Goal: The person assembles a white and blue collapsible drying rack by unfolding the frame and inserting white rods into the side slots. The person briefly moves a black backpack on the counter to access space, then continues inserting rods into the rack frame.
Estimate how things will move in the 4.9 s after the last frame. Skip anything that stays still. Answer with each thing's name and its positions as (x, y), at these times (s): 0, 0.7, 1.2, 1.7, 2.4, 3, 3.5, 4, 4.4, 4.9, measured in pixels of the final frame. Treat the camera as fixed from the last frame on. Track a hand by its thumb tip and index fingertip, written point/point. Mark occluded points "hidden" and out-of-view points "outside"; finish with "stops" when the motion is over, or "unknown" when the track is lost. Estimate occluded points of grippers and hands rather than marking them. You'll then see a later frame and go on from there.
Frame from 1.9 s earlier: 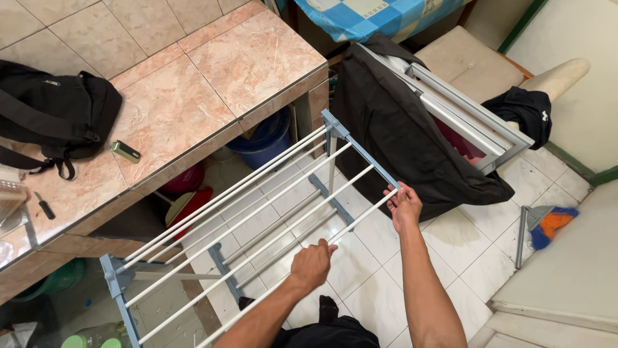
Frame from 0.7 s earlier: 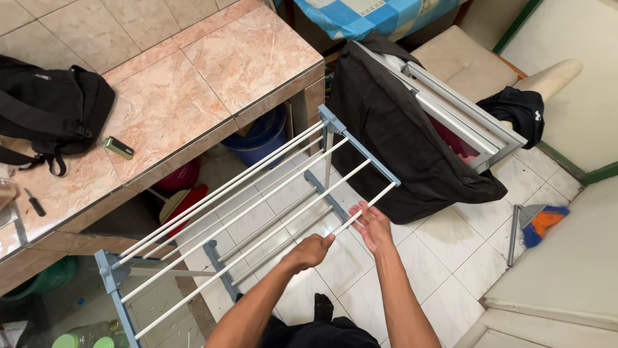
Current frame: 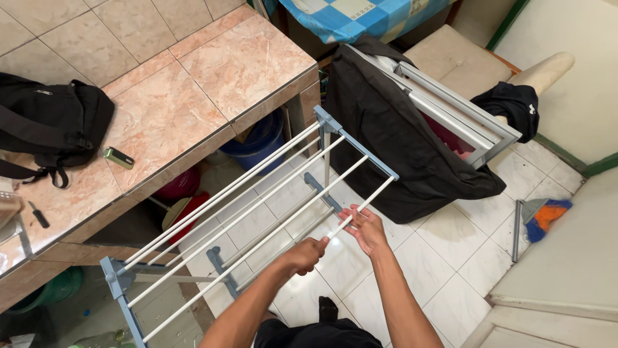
left hand: (328, 236)/(318, 257) (334, 237)/(322, 257) (332, 257)/(320, 255) (330, 254)/(313, 251) (328, 256)/(322, 253) (335, 255)/(323, 240) (328, 252)/(324, 245) (335, 254)/(325, 246) (326, 255)/(325, 247) (338, 256)/(326, 247)
right hand: (355, 209)/(351, 207) (355, 209)/(357, 213) (350, 212)/(348, 213) (350, 215)/(348, 212) (347, 212)/(345, 215) (347, 211)/(351, 213) (347, 213)/(344, 210) (342, 217)/(343, 218) stops

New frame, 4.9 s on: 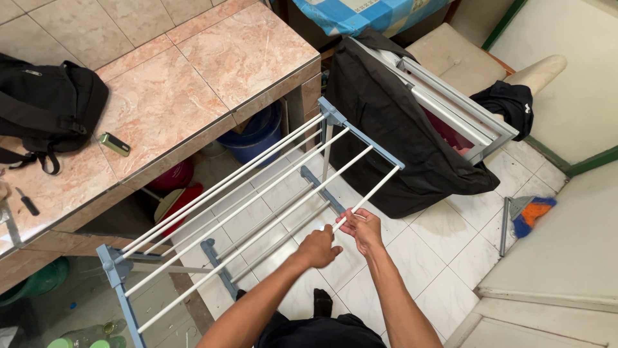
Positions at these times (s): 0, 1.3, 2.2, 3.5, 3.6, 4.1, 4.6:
white rod: (303, 260) (306, 262) (308, 260) (293, 269) stops
left hand: (343, 248)/(332, 238) (342, 246)/(331, 241) (347, 241)/(336, 240) (315, 240)/(312, 247) (318, 243)/(312, 248) (321, 245)/(317, 249) (324, 243)/(319, 242)

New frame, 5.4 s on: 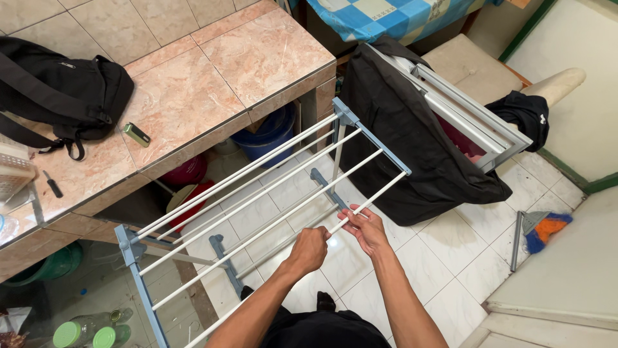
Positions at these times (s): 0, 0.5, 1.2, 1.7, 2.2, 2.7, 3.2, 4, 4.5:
left hand: (328, 236)/(325, 240) (331, 235)/(328, 239) (339, 235)/(330, 235) (341, 234)/(332, 241) (338, 231)/(330, 238) (336, 232)/(331, 240) (334, 233)/(330, 236) (340, 232)/(334, 235) (344, 231)/(338, 239)

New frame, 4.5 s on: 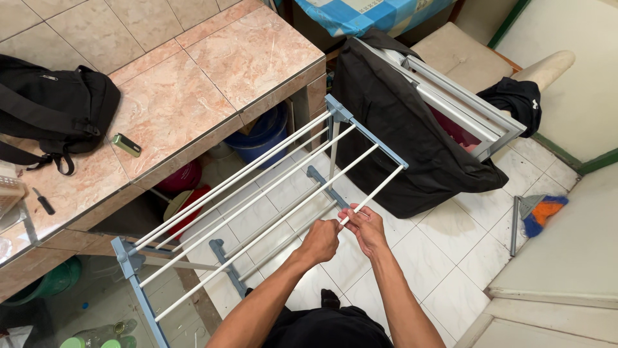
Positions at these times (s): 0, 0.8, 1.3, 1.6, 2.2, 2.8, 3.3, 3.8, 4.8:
white rod: (307, 257) (318, 253) (355, 222) (331, 209) (298, 199) (182, 264) (158, 221) (189, 168) (191, 127)
small green and black device: (127, 145) (127, 145) (127, 145) (127, 145) (127, 145) (127, 145) (127, 145) (127, 145) (80, 142)
left hand: (340, 228)/(335, 235) (332, 238)/(336, 246) (304, 266)/(304, 258) (269, 241)/(270, 233) (211, 278)/(217, 271) outside (74, 332)/(73, 317) (96, 216)/(97, 210) (101, 149)/(96, 144)
right hand: (351, 210)/(351, 207) (352, 208)/(347, 204) (427, 174)/(426, 163) (419, 174)/(419, 162) (298, 207)/(295, 189) (179, 284)/(180, 268) (158, 248)/(169, 230) (167, 196)/(176, 189) (174, 141)/(179, 140)

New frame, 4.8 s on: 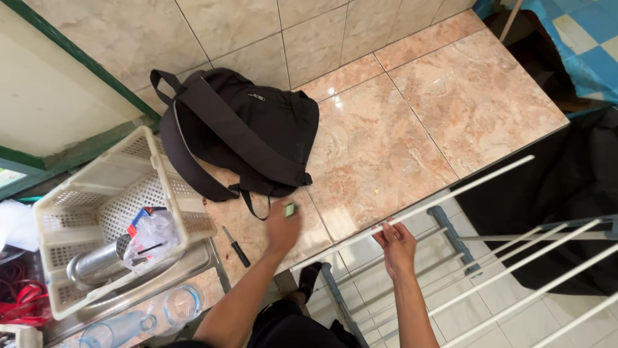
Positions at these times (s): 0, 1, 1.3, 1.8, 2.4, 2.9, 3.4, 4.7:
white rod: (410, 213) (367, 168) (376, 160) (378, 141) (361, 149) (361, 151) (355, 142) (358, 143)
black backpack: (241, 133) (241, 133) (241, 133) (241, 133) (241, 133) (239, 143) (234, 129) (192, 134)
small green and black device: (290, 210) (217, 211) stops
left hand: (296, 212)/(289, 203) (244, 232)/(222, 224) (293, 217)/(300, 203) (297, 215)/(305, 202) (228, 174)/(222, 178) (184, 125)/(172, 122) (177, 93)/(176, 93) (144, 53)/(119, 57)
right hand: (386, 225)/(385, 220) (339, 186)/(341, 191) (335, 189)/(347, 191) (337, 181)/(351, 180) (331, 178)/(348, 175) (321, 190)/(333, 182) (309, 190)/(316, 181) (309, 188)/(315, 177)

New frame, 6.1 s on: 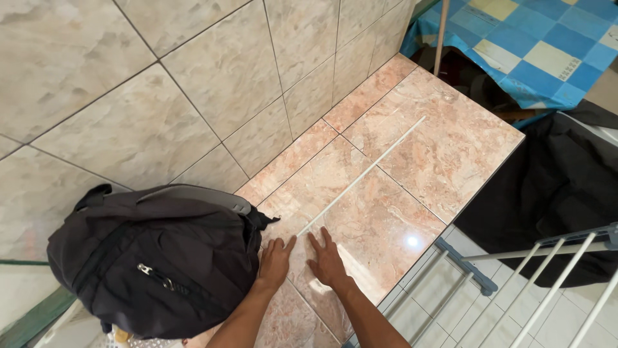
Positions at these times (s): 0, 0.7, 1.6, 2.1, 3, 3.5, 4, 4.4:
white rod: (355, 182) (354, 183) (324, 197) (324, 197) (324, 197) (345, 186) (335, 152) (312, 141)
black backpack: (159, 261) (159, 261) (212, 285) (180, 246) (189, 262) (161, 254) stops
left hand: (283, 256)/(294, 238) (300, 267)/(301, 237) outside (105, 313)/(83, 295) (117, 294)/(89, 294) (298, 246)/(294, 236) (293, 219)/(294, 211) (271, 186)/(272, 175)
right hand: (308, 263)/(310, 232) (310, 261)/(310, 231) (240, 270)/(233, 255) (232, 253)/(218, 245) (219, 248)/(226, 222) (324, 260)/(320, 236) (303, 229)/(304, 199) (285, 206)/(292, 184)

